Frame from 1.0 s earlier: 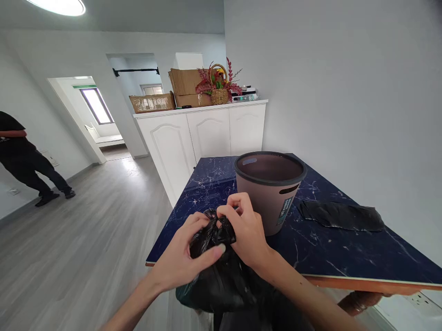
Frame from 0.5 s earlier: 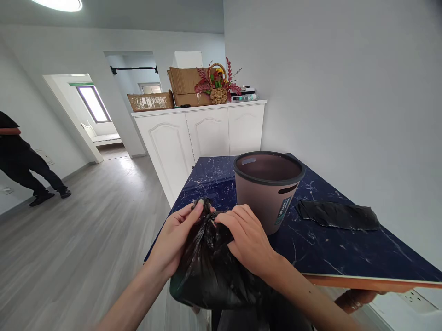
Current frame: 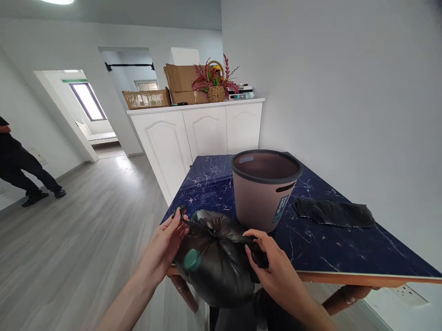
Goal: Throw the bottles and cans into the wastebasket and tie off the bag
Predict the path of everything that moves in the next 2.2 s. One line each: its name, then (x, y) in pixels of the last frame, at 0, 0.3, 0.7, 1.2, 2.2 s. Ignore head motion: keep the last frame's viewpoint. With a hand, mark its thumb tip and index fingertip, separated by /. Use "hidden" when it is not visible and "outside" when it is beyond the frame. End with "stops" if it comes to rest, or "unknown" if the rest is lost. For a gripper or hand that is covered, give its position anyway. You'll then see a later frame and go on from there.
filled black trash bag: (218, 259) (212, 266) (222, 280) (386, 229) (309, 179)
left hand: (183, 208)/(187, 215) (182, 208)/(188, 216) (163, 209)/(179, 210) (212, 217)/(211, 223) (217, 217)/(215, 223)
right hand: (248, 252)/(243, 239) (222, 247)/(213, 232) (250, 261)/(246, 267) (405, 184)/(400, 184) (304, 164)/(301, 162)

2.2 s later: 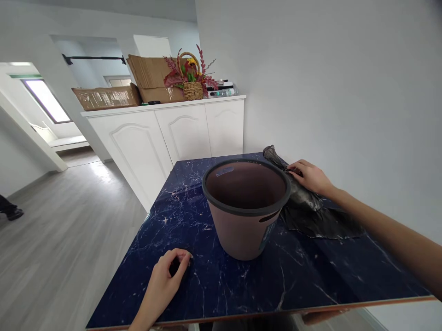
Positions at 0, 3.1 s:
filled black trash bag: (297, 187) (324, 200)
empty black bin liner: (323, 222) (195, 308)
left hand: (192, 255)/(192, 259) (159, 307)/(163, 305)
right hand: (291, 172)/(287, 169) outside/(280, 305)

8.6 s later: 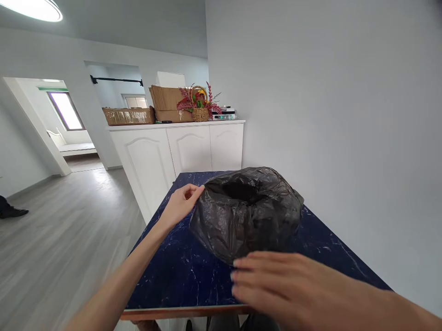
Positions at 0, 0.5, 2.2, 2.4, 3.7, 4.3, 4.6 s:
mauve plastic wastebasket: hidden hidden (238, 220) (237, 220) (338, 234) (339, 228) (339, 228)
empty black bin liner: (245, 211) (242, 215) (239, 214) (239, 216) (353, 224) (358, 222) (358, 222)
left hand: (206, 187)/(201, 196) (204, 176)/(203, 185) (228, 241)/(212, 199) (205, 233)/(200, 210) (189, 229)/(191, 230) (197, 254)/(197, 249) (195, 260)/(197, 257)
right hand: (277, 307)/(219, 300) (248, 187)/(239, 174) unknown

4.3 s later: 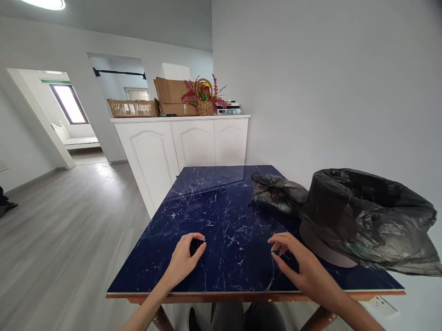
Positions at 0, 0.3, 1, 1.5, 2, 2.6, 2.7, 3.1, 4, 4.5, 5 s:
filled black trash bag: (278, 195) (278, 195) (278, 195) (278, 195) (278, 195) (278, 195) (278, 195) (278, 195) (260, 209) (235, 215) (235, 214)
left hand: (204, 243)/(203, 238) (201, 248)/(203, 245) (198, 244)/(200, 248) (199, 245)/(198, 248) (197, 246)/(198, 246) (199, 247)/(197, 247) (199, 247)/(198, 247) (198, 248)/(197, 248) (198, 248)/(198, 249) (222, 241)/(219, 227) (212, 235)/(209, 218)
right hand: (277, 254)/(270, 243) (266, 246)/(264, 247) (269, 248)/(266, 247) (268, 247)/(265, 246) (270, 247)/(266, 247) (270, 245)/(266, 244) (267, 242)/(265, 238) (270, 208)/(276, 196) (234, 232)/(229, 221) (235, 235)/(222, 223) (235, 239)/(232, 229)

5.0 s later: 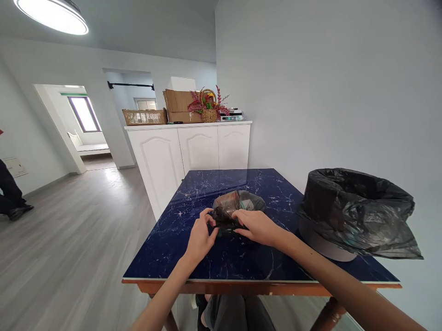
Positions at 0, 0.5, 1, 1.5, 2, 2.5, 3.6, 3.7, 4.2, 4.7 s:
filled black trash bag: (237, 210) (229, 222) (226, 220) (224, 223) (225, 226) (228, 228) (239, 237) (240, 237) (234, 237) (231, 242)
clear bottle with teal cap: hidden hidden hidden hidden hidden hidden (230, 238) (230, 238) (228, 240) (232, 247)
left hand: (216, 228)/(213, 212) (205, 220)/(203, 214) (192, 208)/(197, 211) (183, 210)/(186, 212) (179, 215)/(185, 222) (198, 226)/(198, 234) (208, 212)/(209, 208) (214, 219)/(219, 215) (206, 228)/(203, 233) (217, 253)/(205, 247)
right hand: (236, 231)/(234, 222) (245, 200)/(244, 203) (244, 197)/(247, 201) (243, 210)/(248, 198) (233, 224)/(226, 214) (244, 221)/(235, 212) (252, 265)/(251, 262) (246, 267)/(245, 260) (255, 242)/(248, 243) (267, 254)/(258, 237)

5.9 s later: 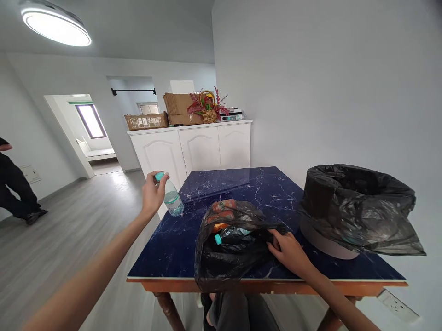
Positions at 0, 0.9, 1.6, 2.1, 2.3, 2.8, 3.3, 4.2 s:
filled black trash bag: (233, 244) (232, 244) (238, 243) (232, 237) (230, 238) (230, 238) (232, 239) (242, 232)
clear bottle with teal cap: (233, 236) (233, 236) (235, 232) (172, 218) (156, 215) (163, 213) stops
left hand: (167, 175)/(162, 174) (196, 218)/(199, 212) (224, 237)/(220, 229) (160, 189)/(162, 185) (154, 188)/(153, 183) (162, 192)/(159, 190) (190, 223)/(190, 216) (221, 229)/(215, 216)

